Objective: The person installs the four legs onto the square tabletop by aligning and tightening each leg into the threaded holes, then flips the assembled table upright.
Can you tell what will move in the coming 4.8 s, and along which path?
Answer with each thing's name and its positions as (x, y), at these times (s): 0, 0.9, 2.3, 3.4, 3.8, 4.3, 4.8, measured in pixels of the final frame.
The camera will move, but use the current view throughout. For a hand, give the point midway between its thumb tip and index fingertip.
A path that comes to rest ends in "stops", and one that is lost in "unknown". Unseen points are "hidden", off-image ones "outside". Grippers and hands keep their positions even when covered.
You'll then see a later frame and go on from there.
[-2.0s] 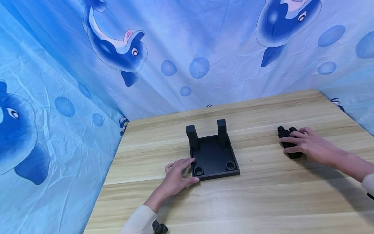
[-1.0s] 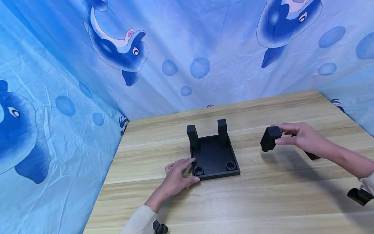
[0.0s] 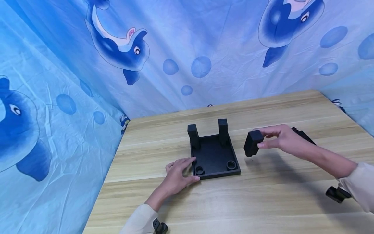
black screw-in table leg: (253, 143) (234, 154) (234, 155) stops
right hand: (251, 140) (234, 148) (226, 153) (227, 154) (227, 149) (229, 153) (227, 150)

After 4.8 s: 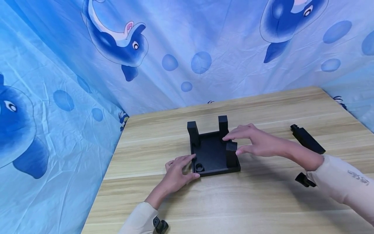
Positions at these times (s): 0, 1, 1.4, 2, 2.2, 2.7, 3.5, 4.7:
right hand: (227, 148) (228, 150) (230, 150) (229, 151) (230, 151) (228, 151) (226, 156) (241, 148)

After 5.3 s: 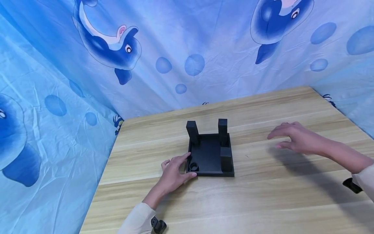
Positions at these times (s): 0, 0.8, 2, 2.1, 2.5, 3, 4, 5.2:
black screw-in table leg: (299, 138) (300, 138) (291, 138) (287, 135) (277, 124) (262, 127) (212, 138) (187, 158)
right hand: (271, 145) (305, 137) (293, 138) (288, 134) (280, 119) (265, 121) (212, 133) (183, 153)

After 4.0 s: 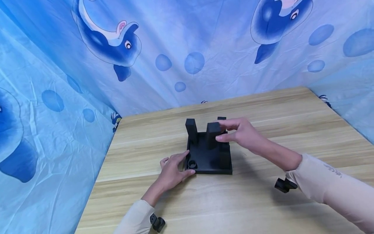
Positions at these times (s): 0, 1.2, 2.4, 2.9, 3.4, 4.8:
black screw-in table leg: (213, 135) (188, 156) (187, 157) (188, 156) stops
right hand: (212, 131) (183, 150) (178, 153) (177, 152) (180, 153) (181, 154)

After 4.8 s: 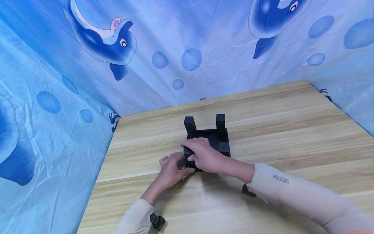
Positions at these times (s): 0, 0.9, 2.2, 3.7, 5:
left hand: (190, 163) (190, 164) (190, 165) (190, 164) (179, 156)
right hand: (179, 153) (178, 152) (180, 154) (181, 152) (214, 130)

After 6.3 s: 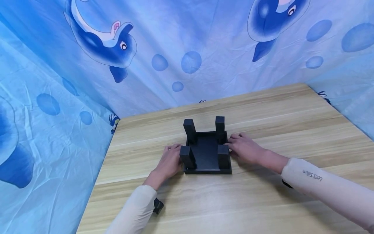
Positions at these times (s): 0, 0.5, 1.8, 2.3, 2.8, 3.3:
black square tabletop with two fitted legs: (207, 153) (209, 155) (207, 147) (208, 142) (211, 136) (213, 135)
black screw-in table leg: (223, 157) (226, 159) (224, 126) (223, 113) (222, 102) hidden
black screw-in table leg: (188, 158) (189, 161) (181, 135) (183, 123) (185, 111) hidden
left hand: (181, 158) (177, 158) (177, 152) (181, 149) (180, 145) (183, 137)
right hand: (225, 151) (226, 148) (232, 140) (234, 138) (238, 137) (240, 136)

